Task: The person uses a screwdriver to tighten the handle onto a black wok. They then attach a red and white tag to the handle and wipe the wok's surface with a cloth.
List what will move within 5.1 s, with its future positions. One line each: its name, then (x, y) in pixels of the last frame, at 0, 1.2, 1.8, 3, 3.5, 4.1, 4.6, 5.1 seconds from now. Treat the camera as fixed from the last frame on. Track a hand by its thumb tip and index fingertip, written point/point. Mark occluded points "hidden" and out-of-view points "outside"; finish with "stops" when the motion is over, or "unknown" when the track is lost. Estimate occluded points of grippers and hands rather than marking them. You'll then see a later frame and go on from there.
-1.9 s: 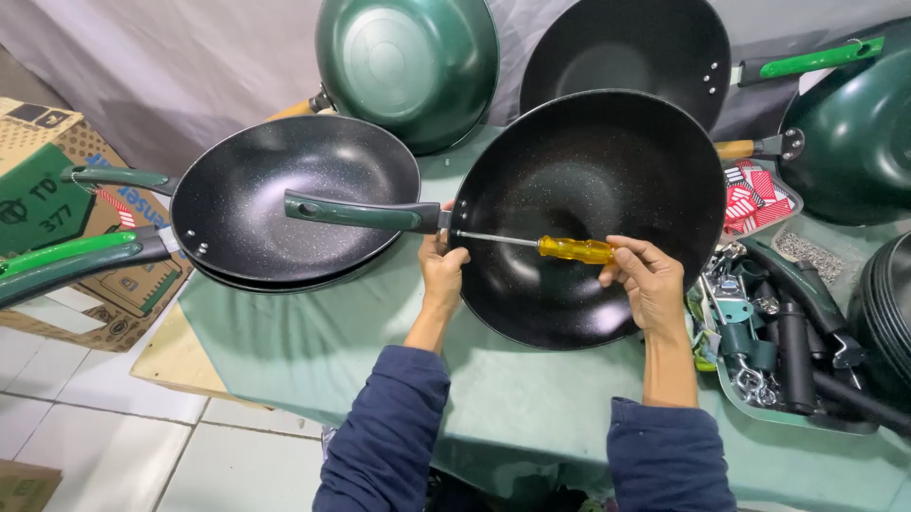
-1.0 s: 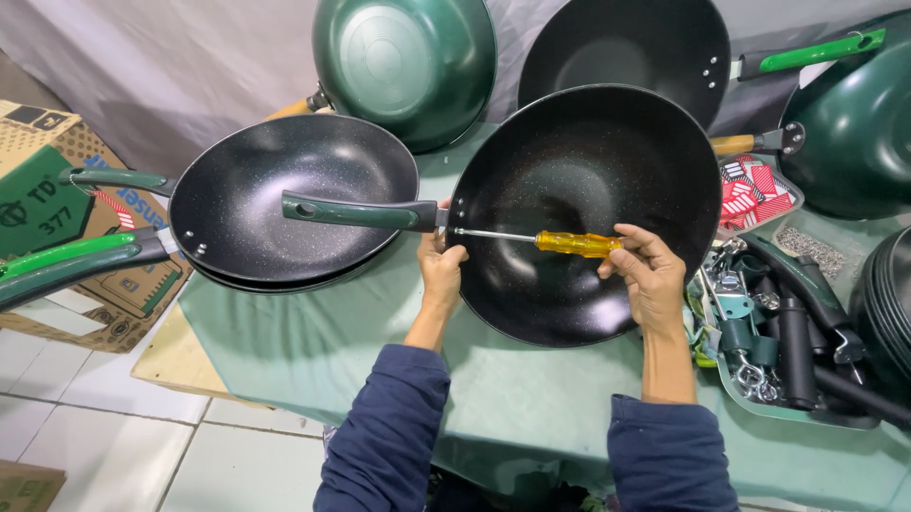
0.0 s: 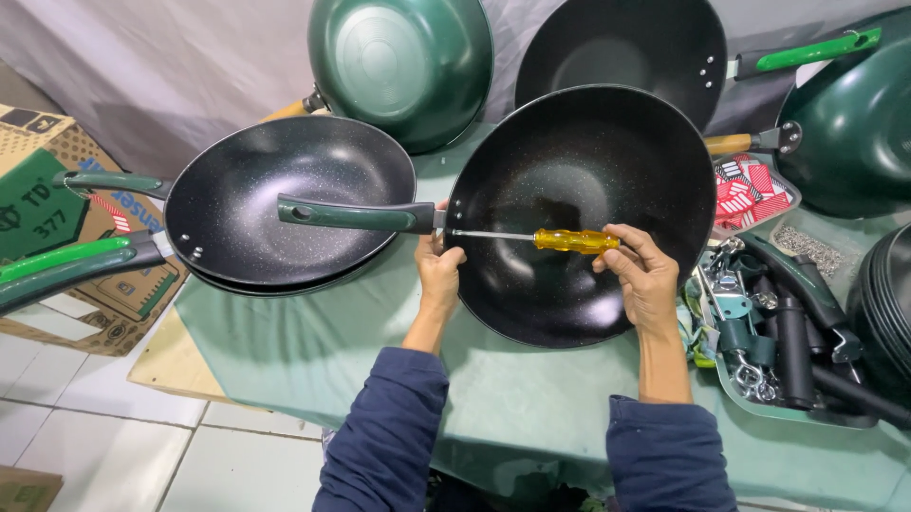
left hand: (467, 256)/(443, 203) (463, 257)/(443, 204) (463, 257)/(442, 202) (462, 258)/(440, 203) (459, 258)/(437, 205) (465, 255)/(440, 204) (456, 257)/(436, 216) (454, 260)/(438, 227)

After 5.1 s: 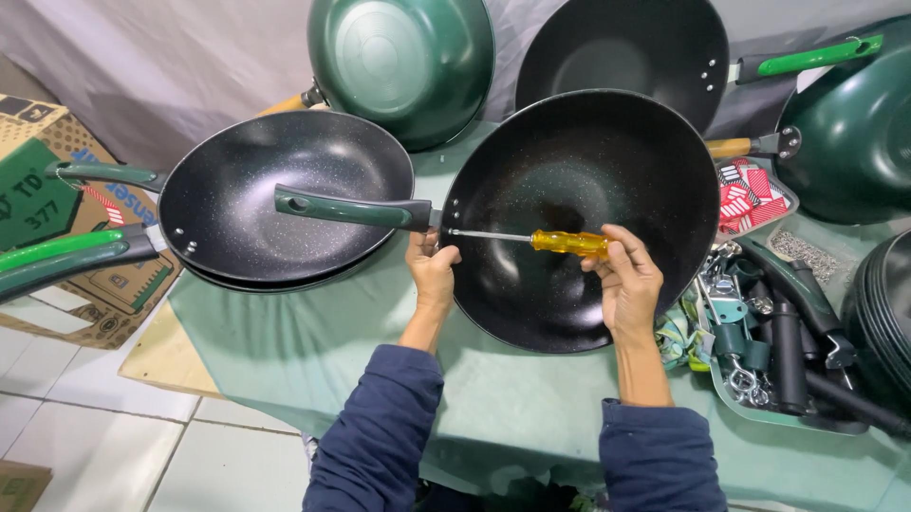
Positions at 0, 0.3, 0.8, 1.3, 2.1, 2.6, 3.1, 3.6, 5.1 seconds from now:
right hand: (612, 244)/(610, 226) (608, 247)/(615, 220) (607, 247)/(608, 220) (605, 249)/(604, 226) (604, 252)/(606, 231) (603, 252)/(606, 228) (600, 253)/(606, 226) (604, 253)/(607, 226) (595, 253)/(598, 228)

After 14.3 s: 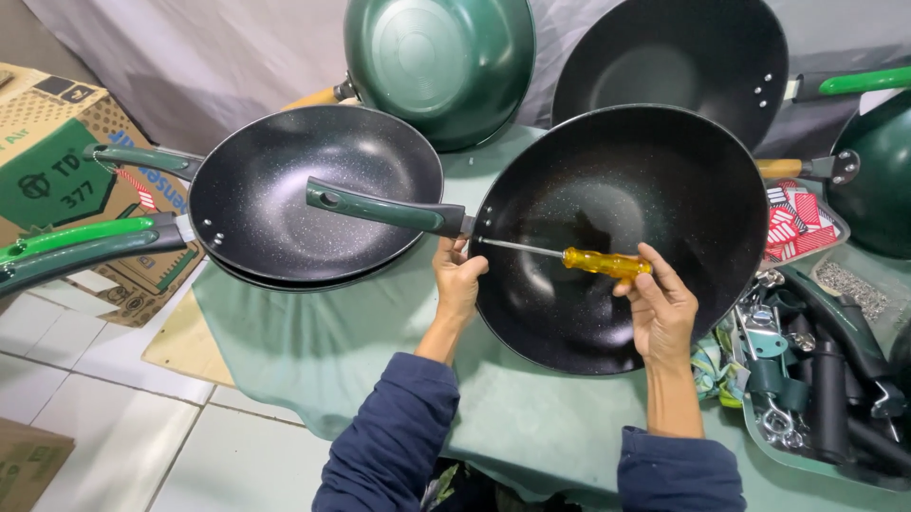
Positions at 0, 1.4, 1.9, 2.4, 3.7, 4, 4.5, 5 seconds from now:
yellow-handled screwdriver: (572, 257) (570, 258) (578, 251) (580, 251) (582, 244) stops

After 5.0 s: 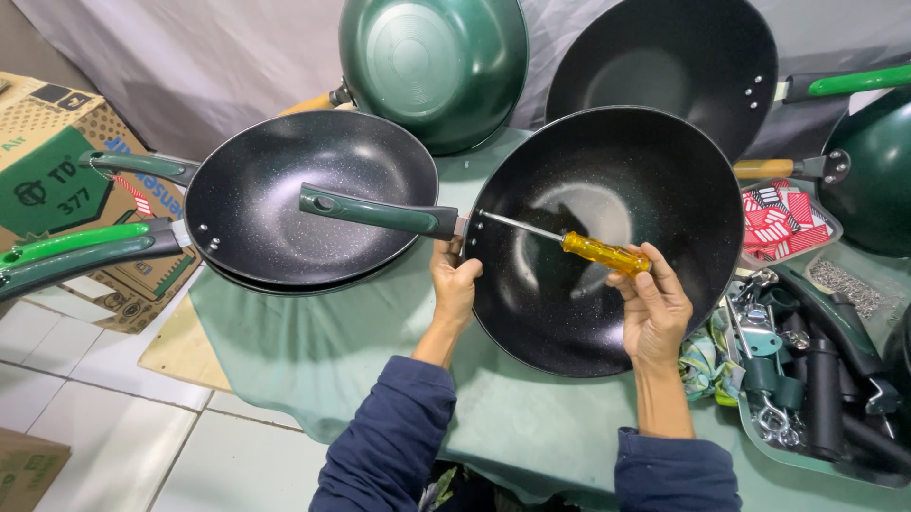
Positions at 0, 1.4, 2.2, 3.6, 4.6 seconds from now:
yellow-handled screwdriver: (571, 242) (569, 246) (573, 255) (572, 253) (567, 267)
right hand: (641, 273)/(649, 246) (637, 272)/(645, 252) (640, 272)/(639, 256) (633, 276)/(648, 247) (638, 273)/(632, 263)

